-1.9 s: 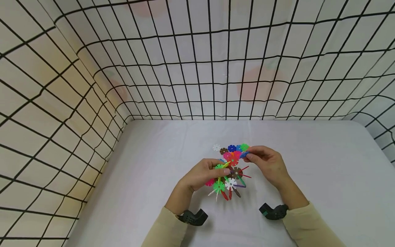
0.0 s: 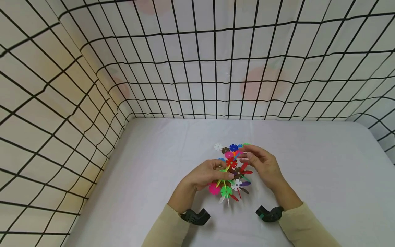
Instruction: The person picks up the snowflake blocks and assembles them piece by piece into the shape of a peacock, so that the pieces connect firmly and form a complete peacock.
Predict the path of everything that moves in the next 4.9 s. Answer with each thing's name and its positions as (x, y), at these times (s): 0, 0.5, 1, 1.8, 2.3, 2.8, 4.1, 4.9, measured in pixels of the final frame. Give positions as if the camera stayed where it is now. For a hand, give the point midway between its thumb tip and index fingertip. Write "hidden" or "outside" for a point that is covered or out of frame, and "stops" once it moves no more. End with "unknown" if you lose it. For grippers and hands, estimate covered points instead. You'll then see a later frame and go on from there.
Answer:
multicolored snowflake block peacock assembly: (230, 180) (227, 176) (228, 169) (229, 176) (230, 179) (230, 178) (228, 186) (226, 158)
light blue snowflake block: (234, 156) (230, 150) (225, 144) hidden hidden (240, 155) (238, 160) (216, 137)
green snowflake block: hidden hidden hidden (249, 149) (244, 161) (243, 162) (240, 167) (222, 140)
left hand: (232, 175) (230, 170) (230, 163) (231, 170) (235, 174) (236, 174) (236, 182) (229, 153)
right hand: (246, 152) (236, 170) (238, 167) (254, 149) (250, 160) (251, 162) (245, 167) (244, 159)

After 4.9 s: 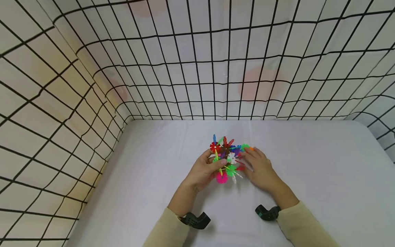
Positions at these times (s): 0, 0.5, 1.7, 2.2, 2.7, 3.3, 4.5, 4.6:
multicolored snowflake block peacock assembly: (225, 159) (219, 151) (213, 149) stops
light blue snowflake block: (214, 139) (200, 138) (190, 159) (190, 159) (190, 159) (189, 157) (190, 154) (191, 155)
green snowflake block: (220, 141) (206, 136) (192, 151) (193, 151) (193, 151) (191, 151) (193, 148) (194, 148)
bright green snowflake block: (245, 147) hidden (241, 155) (240, 157) (240, 159) (239, 158) (239, 161) (241, 161)

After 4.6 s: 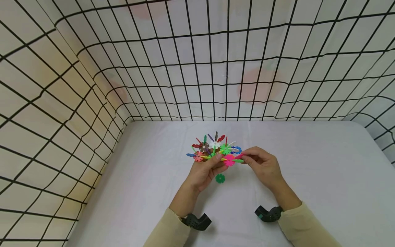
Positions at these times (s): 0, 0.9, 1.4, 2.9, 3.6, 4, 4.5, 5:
multicolored snowflake block peacock assembly: (214, 150) (215, 147) (215, 148) (216, 146) (230, 154) (258, 155) (285, 159) (290, 159)
light blue snowflake block: (190, 155) (193, 148) (193, 147) (192, 148) (207, 156) (234, 158) (264, 160) (267, 160)
green snowflake block: (194, 149) (196, 143) (197, 142) (195, 142) (210, 150) hidden hidden hidden
bright green snowflake block: (239, 161) (238, 164) (237, 164) (236, 167) (249, 170) (282, 166) (299, 168) (316, 170)
pink snowflake block: (239, 156) (238, 156) (236, 157) hidden hidden hidden hidden (312, 164)
left hand: (224, 151) (222, 149) (221, 149) (222, 149) (234, 155) (237, 158) (225, 174) (224, 181)
right hand: (244, 157) (244, 157) (242, 159) (241, 160) (244, 151) (270, 150) (301, 152) (244, 158)

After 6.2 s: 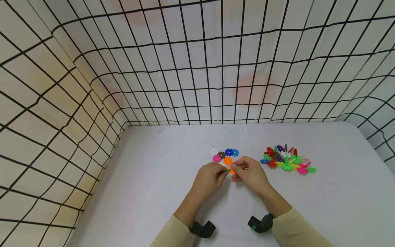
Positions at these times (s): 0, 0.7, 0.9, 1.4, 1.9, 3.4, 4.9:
orange snowflake block: (232, 171) (218, 152) (216, 151) (215, 153) (210, 150) (195, 155) (205, 164)
orange snowflake block: (228, 161) (228, 160) (228, 158) (223, 160) (220, 156) (201, 146) (206, 159)
dark green snowflake block: (226, 171) (217, 158) (216, 158) (216, 161) (212, 157) (203, 153) (212, 157)
white snowflake block: (222, 167) (222, 167) (222, 167) (222, 167) (224, 168) (209, 156) (216, 153)
light blue snowflake block: (214, 169) (214, 169) (214, 169) (214, 169) (214, 169) (213, 168) (221, 160)
left hand: (230, 171) (217, 158) (217, 159) (217, 162) (213, 156) (204, 152) (216, 155)
right hand: (235, 165) (230, 160) (230, 159) (227, 161) (225, 169) (215, 168) (222, 163)

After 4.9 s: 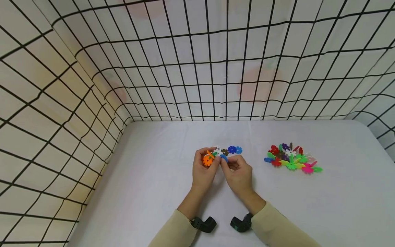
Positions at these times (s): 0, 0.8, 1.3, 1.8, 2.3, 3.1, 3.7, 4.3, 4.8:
multicolored snowflake block peacock assembly: (291, 158) (291, 158) (291, 158) (291, 158) (291, 158) (292, 166) (260, 169) (245, 152) (241, 148)
light blue snowflake block: (268, 160) (268, 160) (268, 160) (268, 160) (268, 160) (269, 173) (237, 178) (238, 175) (234, 169)
bright green snowflake block: (317, 169) (317, 169) (317, 169) (317, 169) (317, 169) (295, 170) (280, 171) (256, 137) (254, 131)
orange snowflake block: (207, 162) (211, 163) (230, 171) (262, 160) (318, 159) (309, 164) (277, 161) (267, 160) hidden
orange snowflake block: (209, 157) (210, 157) (240, 161) (270, 164) (323, 162) hidden hidden (275, 152) (262, 154)
dark green snowflake block: (214, 155) (216, 156) (231, 167) (271, 159) (329, 163) hidden hidden hidden hidden
white snowflake block: (218, 152) (221, 153) (240, 160) (274, 148) (337, 152) (315, 149) (282, 146) (268, 150) (254, 155)
light blue snowflake block: (224, 158) (225, 157) (233, 155) (267, 146) (330, 148) (304, 148) (272, 145) (260, 147) (247, 151)
left hand: (219, 153) (222, 155) (231, 159) (244, 167) (269, 150) (275, 156) (259, 161) (240, 150) (238, 146)
right hand: (225, 161) (226, 160) (232, 156) (265, 146) (329, 143) (309, 147) (278, 144) (263, 146) (250, 152)

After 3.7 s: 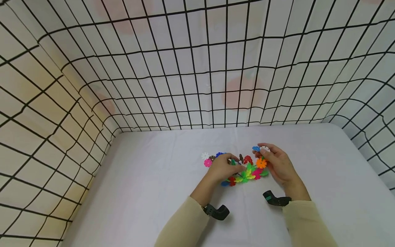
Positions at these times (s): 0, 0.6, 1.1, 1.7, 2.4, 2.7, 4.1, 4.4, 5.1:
multicolored snowflake block peacock assembly: (244, 172) (229, 156) (225, 152) (227, 149) (241, 150) (259, 146) (274, 150) stops
light blue snowflake block: (225, 183) (226, 180) (222, 174) (227, 171) (232, 169) (247, 162) (256, 162) stops
bright green snowflake block: (265, 174) (241, 142) (238, 136) (240, 134) (256, 140) (278, 143) (296, 152) stops
orange snowflake block: (261, 164) (252, 163) hidden hidden (251, 165) (267, 162) hidden (280, 157) (280, 157)
orange snowflake block: hidden (260, 156) (247, 158) (245, 157) (260, 156) hidden (291, 155) stops
white snowflake block: (265, 149) (252, 154) (240, 159) (239, 159) hidden hidden hidden hidden hidden
light blue snowflake block: (256, 149) (245, 151) (233, 156) (232, 155) (242, 150) hidden hidden hidden hidden
white snowflake block: (205, 156) hidden hidden hidden hidden hidden (203, 158) (204, 158) (218, 163)
pink snowflake block: (208, 163) (208, 163) (208, 163) (208, 163) (208, 163) (208, 163) (208, 163) (208, 163) (226, 160)
left hand: (245, 165) (227, 155) (225, 151) (226, 152) (227, 149) (222, 150) (211, 160) (213, 163) (220, 156)
right hand: (261, 148) (248, 150) (237, 156) (235, 156) (248, 149) (266, 145) (259, 143) (227, 163) (230, 158)

